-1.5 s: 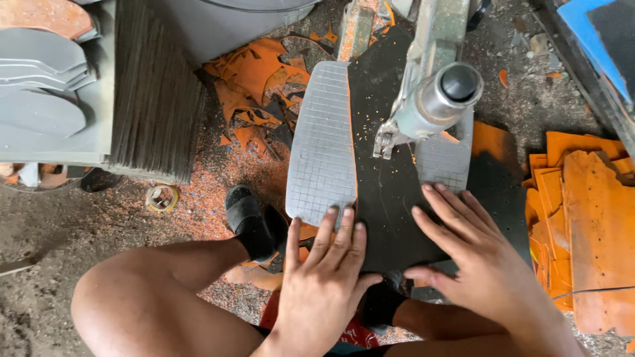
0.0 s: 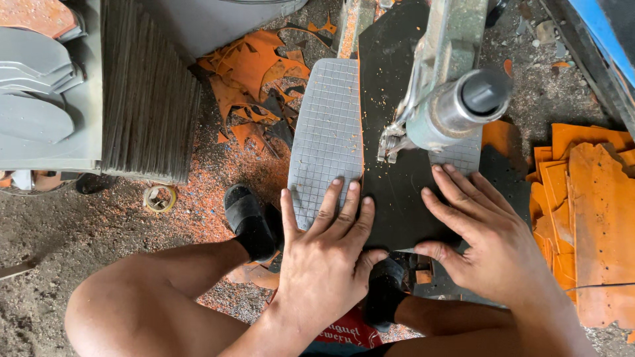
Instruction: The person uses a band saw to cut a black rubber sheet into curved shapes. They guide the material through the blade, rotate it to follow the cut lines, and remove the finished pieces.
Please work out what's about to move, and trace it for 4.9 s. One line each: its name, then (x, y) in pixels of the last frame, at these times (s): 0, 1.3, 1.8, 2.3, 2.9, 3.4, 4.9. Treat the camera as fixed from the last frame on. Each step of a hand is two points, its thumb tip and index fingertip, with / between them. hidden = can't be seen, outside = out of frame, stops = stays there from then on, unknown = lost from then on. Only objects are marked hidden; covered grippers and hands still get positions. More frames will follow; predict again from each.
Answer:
black rubber sheet with orange backing: (402, 159) (408, 163) (409, 159) (415, 149) (421, 134) (441, 114) (509, 117)
left hand: (382, 256)/(366, 200) (345, 223)/(360, 166) (346, 212)/(362, 152) (348, 201)/(366, 141) (349, 183)/(370, 122) (349, 162)/(371, 114) (364, 118)/(370, 85)
right hand: (419, 248)/(427, 193) (378, 232)/(413, 186) (379, 222)/(414, 176) (382, 211)/(416, 167) (381, 192)/(416, 151) (374, 177)/(410, 147) (420, 182)/(446, 85)

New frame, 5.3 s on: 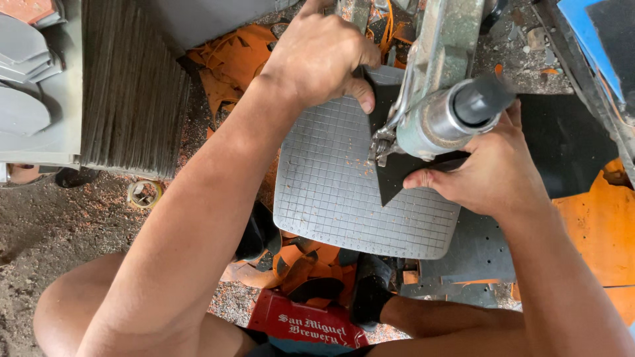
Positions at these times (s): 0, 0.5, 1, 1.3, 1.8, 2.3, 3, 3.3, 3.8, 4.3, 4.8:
black rubber sheet with orange backing: (521, 139) (529, 181) (524, 227) (492, 284) (512, 267) hidden hidden hidden hidden hidden (449, 226)
curved black rubber piece: hidden hidden hidden (427, 181) (417, 184) (411, 182) (417, 172) (428, 158) (483, 260) hidden hidden
left hand: (369, 108)/(373, 70) (373, 198)/(353, 177) (373, 184)/(366, 179) (365, 181)/(359, 168) (360, 172)/(356, 160) (358, 161)/(348, 149) (361, 145)/(351, 129) (370, 122)/(372, 107) (254, 114)/(240, 126) (293, 204)/(279, 183) (303, 242)/(293, 230)
right hand: (407, 192)/(423, 140) (404, 189)/(432, 148) (410, 189)/(441, 149) (421, 214)/(446, 169) (406, 214)/(431, 171) (395, 206)/(427, 162) (400, 184)/(433, 145) (404, 156)/(418, 125) (467, 273)/(495, 232) (396, 227)/(408, 219) (463, 200)/(482, 214)

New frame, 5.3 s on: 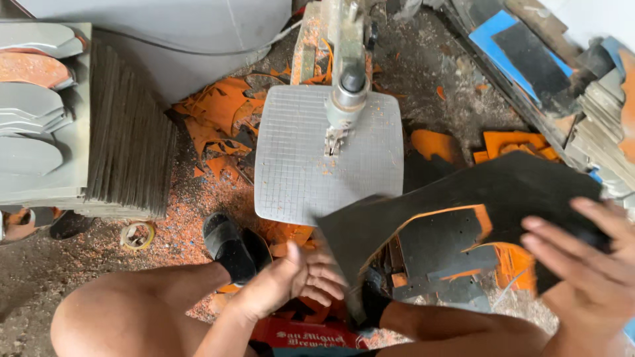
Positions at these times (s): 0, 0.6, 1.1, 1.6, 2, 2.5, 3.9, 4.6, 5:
black rubber sheet with orange backing: (466, 193) (371, 203) (369, 234) (307, 217) (290, 223) (336, 214) (366, 199) (356, 189) (345, 190)
left hand: (292, 244)/(346, 257) (219, 265)/(292, 248) (277, 343)/(293, 321) (280, 342)/(295, 323) (357, 317)/(358, 297) (308, 267)/(296, 227) (353, 231)/(331, 216) (331, 217)/(315, 198) (308, 201)/(309, 175)
right hand: (546, 249)/(533, 239) (422, 240)/(393, 227) (441, 233)/(463, 191) (366, 209)/(377, 168) (343, 239)/(330, 207) (387, 196)/(373, 187) (446, 259)/(436, 213) (421, 251)/(422, 233) (385, 288)/(384, 267)

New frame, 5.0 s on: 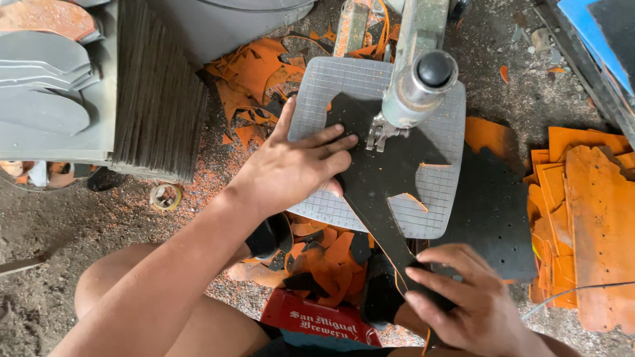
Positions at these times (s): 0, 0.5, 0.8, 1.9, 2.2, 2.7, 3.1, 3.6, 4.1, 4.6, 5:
black rubber sheet with orange backing: (379, 183) (372, 180) (369, 182) (363, 174) (362, 173) (363, 167) (363, 162) (366, 157) (365, 156) (366, 152) (364, 149)
left hand: (337, 190)/(341, 162) (336, 180)/(345, 149) (334, 177)/(349, 144) (337, 159)/(357, 116) (338, 156)/(359, 111) (340, 150)/(364, 102) (343, 140)/(369, 88) (345, 132)/(374, 77) (343, 127)/(375, 68) (341, 122)/(367, 66) (338, 124)/(359, 65)
right hand: (409, 296)/(411, 273) (403, 202)/(401, 171) (401, 199)/(404, 168) (395, 189)/(403, 161) (396, 185)/(405, 157) (402, 173)/(415, 146) (403, 168)/(418, 152) (402, 161)/(416, 148) (403, 158)/(418, 148) (369, 204)/(403, 171) (354, 242)/(368, 206)

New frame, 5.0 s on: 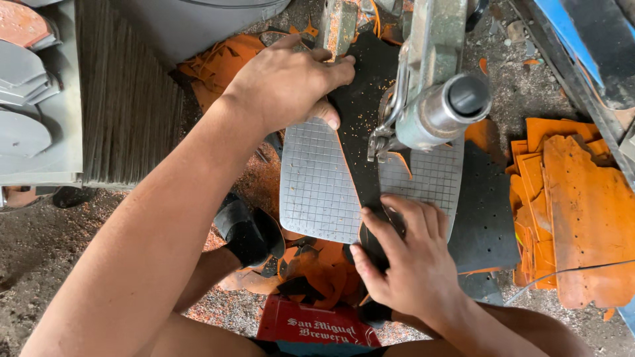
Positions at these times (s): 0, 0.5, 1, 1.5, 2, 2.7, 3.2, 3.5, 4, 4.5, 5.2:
black rubber sheet with orange backing: (359, 154) (351, 148) (348, 146) (342, 140) (338, 129) (312, 76) (325, 196) (337, 206) (346, 202) (350, 201) (350, 194)
left hand: (330, 128)/(349, 66) (323, 156)/(313, 105) (325, 165)/(296, 121) (325, 159)/(295, 117) (325, 150)/(295, 104) (326, 114)/(336, 68) (334, 244)/(312, 185) (344, 292)/(327, 207) (349, 254)/(337, 204) (357, 253)/(342, 203) (357, 243)/(341, 192)
right hand: (354, 251)/(367, 213) (412, 240)/(405, 217) (437, 212)/(418, 195) (442, 200)/(423, 185) (441, 190)/(424, 175) (460, 118)/(454, 115) (359, 237)/(346, 206) (361, 236)/(367, 198) (368, 233)/(375, 194) (375, 232)/(377, 191) (371, 223)/(405, 178)

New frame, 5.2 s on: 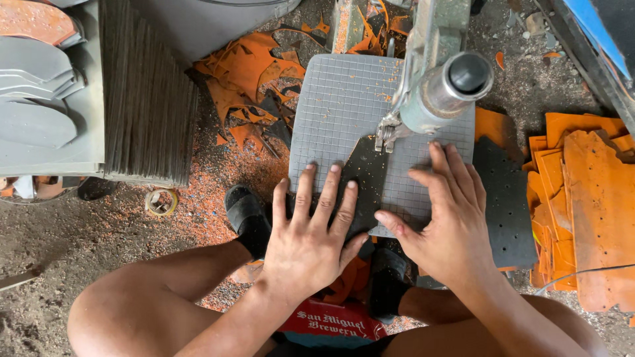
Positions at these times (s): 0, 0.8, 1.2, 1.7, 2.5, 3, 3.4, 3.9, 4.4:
black rubber sheet with orange backing: (359, 186) (362, 178) (363, 170) (365, 163) (364, 151) (362, 148) (354, 157) (358, 164) (361, 164)
left hand: (365, 236)/(350, 184) (367, 222)/(354, 170) (371, 215)/(358, 162) (375, 204)/(358, 149) (382, 189)/(350, 138) (384, 178)/(347, 137) (347, 218)/(327, 150) (322, 215)/(324, 174) (331, 216)/(331, 178)
right hand: (380, 216)/(415, 171) (375, 220)/(413, 178) (377, 210)/(414, 178) (381, 201)/(416, 173) (388, 185)/(418, 162) (396, 172)/(417, 158) (390, 187)/(403, 169) (356, 237)/(397, 182) (347, 243)/(399, 180)

